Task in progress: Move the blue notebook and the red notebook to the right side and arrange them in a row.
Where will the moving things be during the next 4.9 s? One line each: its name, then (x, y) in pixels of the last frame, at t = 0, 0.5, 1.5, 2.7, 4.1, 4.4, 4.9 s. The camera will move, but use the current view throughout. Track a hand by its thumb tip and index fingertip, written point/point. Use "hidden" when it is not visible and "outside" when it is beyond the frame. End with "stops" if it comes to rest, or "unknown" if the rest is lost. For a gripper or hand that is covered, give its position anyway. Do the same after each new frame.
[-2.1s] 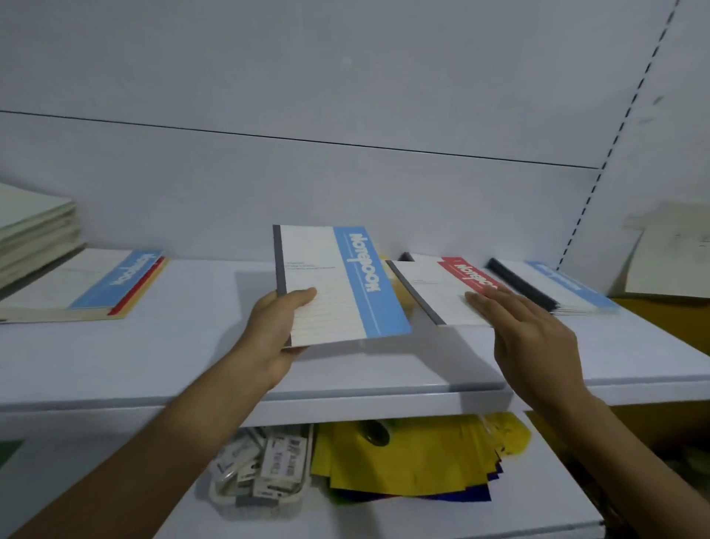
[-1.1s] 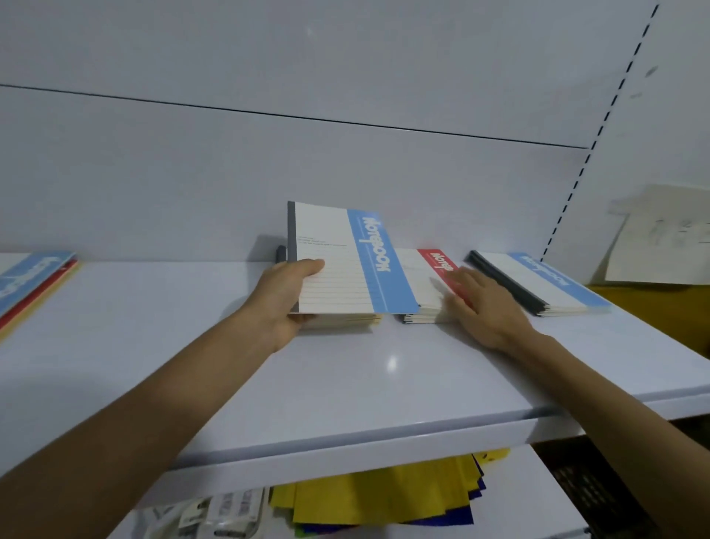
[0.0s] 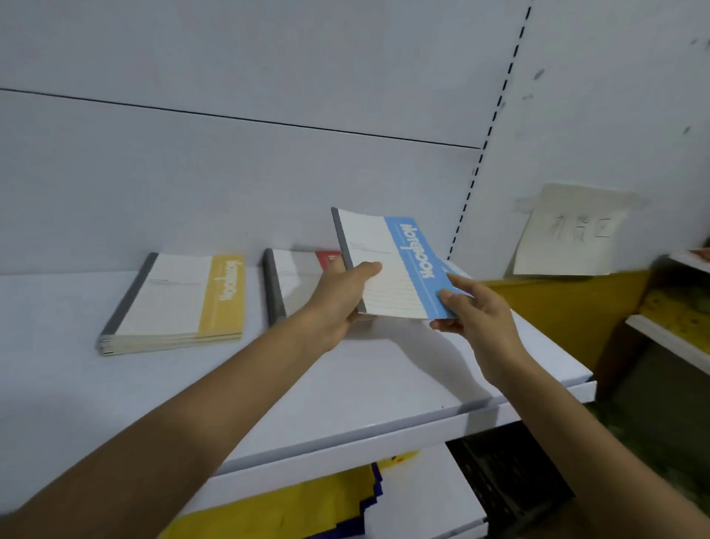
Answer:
blue and white notebook: (394, 264) (425, 281) (413, 282) (427, 266) stops
left hand: (379, 266)/(380, 256) (438, 314)/(426, 286) (437, 303)/(419, 282) outside outside outside outside
right hand: (439, 289)/(443, 273) (482, 279)/(474, 278) (467, 284)/(459, 278) (12, 407)/(37, 373) outside outside outside

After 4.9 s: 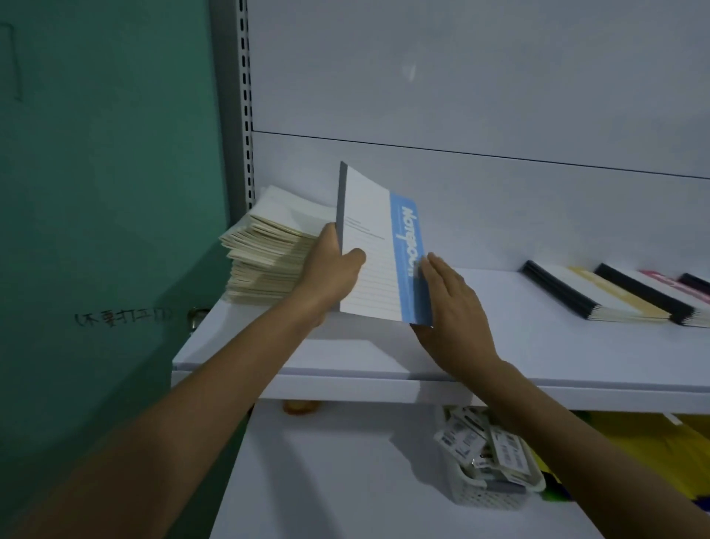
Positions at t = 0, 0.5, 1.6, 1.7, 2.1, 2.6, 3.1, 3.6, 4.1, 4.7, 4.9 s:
blue and white notebook: (383, 250) (312, 258) (343, 268) (370, 268) (503, 278) outside outside (663, 252) (617, 248) (667, 256) (669, 259)
red and white notebook: (375, 272) (384, 276) (429, 241) (445, 225) (503, 299) outside outside outside (669, 293) (658, 309) (652, 313)
left hand: (358, 250)/(358, 234) (284, 260)/(289, 238) (318, 269)/(322, 251) (345, 260)/(348, 249) (500, 286)/(493, 272) outside/(706, 319) outside (655, 255)/(647, 245) (625, 250)/(615, 242) (669, 257)/(671, 249) (672, 259)/(676, 252)
right hand: (405, 325)/(421, 270) (360, 308)/(360, 300) (471, 244)/(465, 244) (490, 246)/(483, 234) (574, 353)/(572, 309) outside outside outside outside outside/(704, 302) (704, 298)/(699, 302)

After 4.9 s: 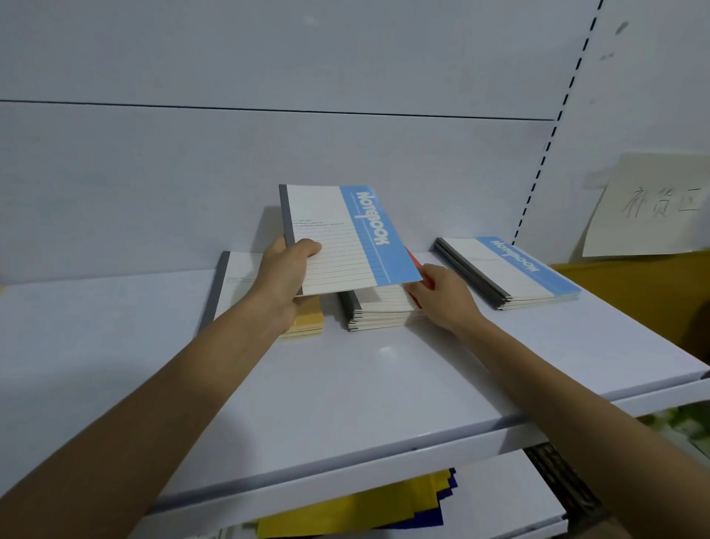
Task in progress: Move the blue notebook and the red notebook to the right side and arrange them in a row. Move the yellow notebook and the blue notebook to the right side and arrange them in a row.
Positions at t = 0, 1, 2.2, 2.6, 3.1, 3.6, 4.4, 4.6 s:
blue and white notebook: (346, 238) (516, 253) (504, 267) (465, 260) stops
red and white notebook: (385, 297) (371, 269) stops
left hand: (317, 244)/(319, 234) (538, 279)/(508, 251) (527, 293)/(488, 255) (501, 306)/(492, 269) outside outside outside outside
right hand: (410, 280)/(412, 284) (564, 250)/(555, 249) (551, 256)/(547, 252) (539, 250)/(526, 242) outside/(21, 505) outside outside outside

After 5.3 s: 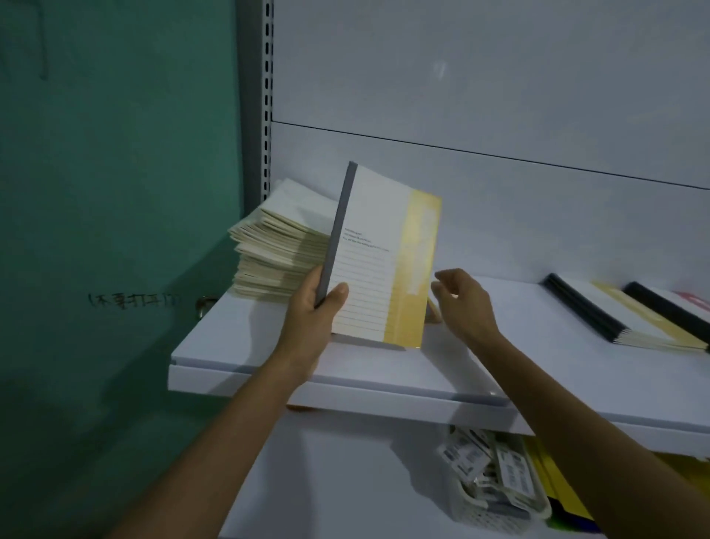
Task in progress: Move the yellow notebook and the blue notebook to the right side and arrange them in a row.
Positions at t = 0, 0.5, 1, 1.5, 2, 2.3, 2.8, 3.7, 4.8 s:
yellow and white notebook: (379, 256) (383, 261) (388, 270) (523, 290) outside (701, 335) (616, 297) (614, 313) (607, 307)
blue and white notebook: (427, 289) (437, 295) (450, 294) (659, 328) outside outside outside outside outside
left hand: (346, 287)/(351, 261) (348, 286)/(351, 260) (356, 292)/(360, 267) (515, 310)/(525, 286) outside outside (632, 308)/(613, 261) (686, 335)/(657, 328) outside
right hand: (435, 280)/(435, 278) (422, 304)/(437, 295) (466, 291)/(476, 290) (696, 327)/(702, 325) outside outside outside outside outside

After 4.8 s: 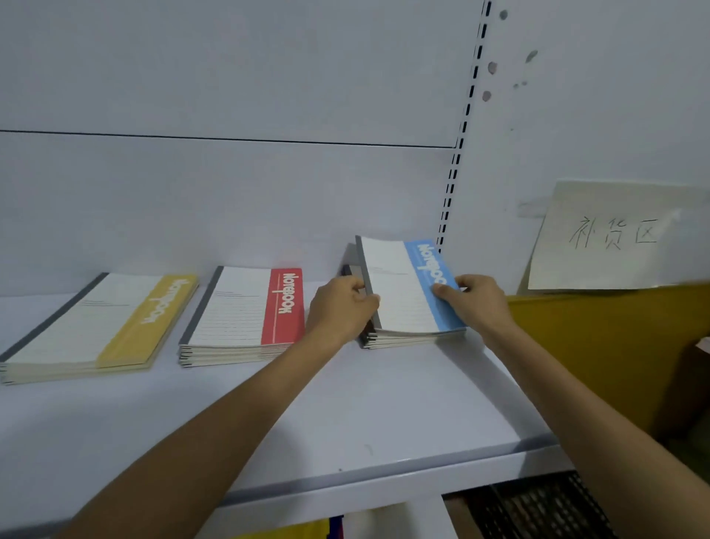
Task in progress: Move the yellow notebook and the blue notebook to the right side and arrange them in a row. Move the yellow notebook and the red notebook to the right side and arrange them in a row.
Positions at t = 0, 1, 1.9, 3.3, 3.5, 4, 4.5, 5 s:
blue and white notebook: (407, 286) (392, 303) (417, 296) stops
left hand: (375, 296)/(373, 292) (374, 311)/(375, 297) outside outside outside outside outside outside
right hand: (434, 281)/(443, 286) (424, 293)/(435, 286) outside outside outside outside outside outside

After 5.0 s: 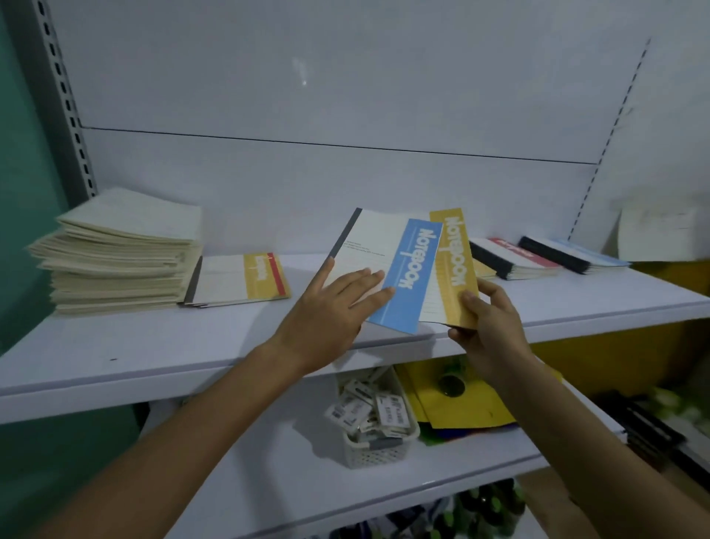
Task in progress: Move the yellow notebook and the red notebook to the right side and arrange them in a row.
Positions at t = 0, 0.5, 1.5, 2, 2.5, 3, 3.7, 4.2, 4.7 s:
yellow and white notebook: (442, 270) (607, 293) (472, 246) (453, 255) (447, 261) stops
blue and white notebook: (379, 267) (492, 270) (425, 222) (422, 224) (431, 226) (436, 214) (487, 209) (579, 225) (575, 250)
left hand: (350, 312)/(386, 284) (442, 302)/(489, 270) (396, 235)/(413, 223) (394, 237)/(413, 223) (410, 232)/(420, 226) (417, 223)/(430, 213) (460, 205)/(468, 210) (563, 220)/(558, 221) (577, 249)/(575, 247)
right hand: (464, 290)/(465, 280) (639, 318)/(635, 308) (493, 245)/(488, 244) (474, 254)/(471, 252) (466, 256)/(462, 257) (449, 213)/(444, 209) (514, 206)/(506, 204) (600, 219)/(597, 222) (596, 240)/(591, 242)

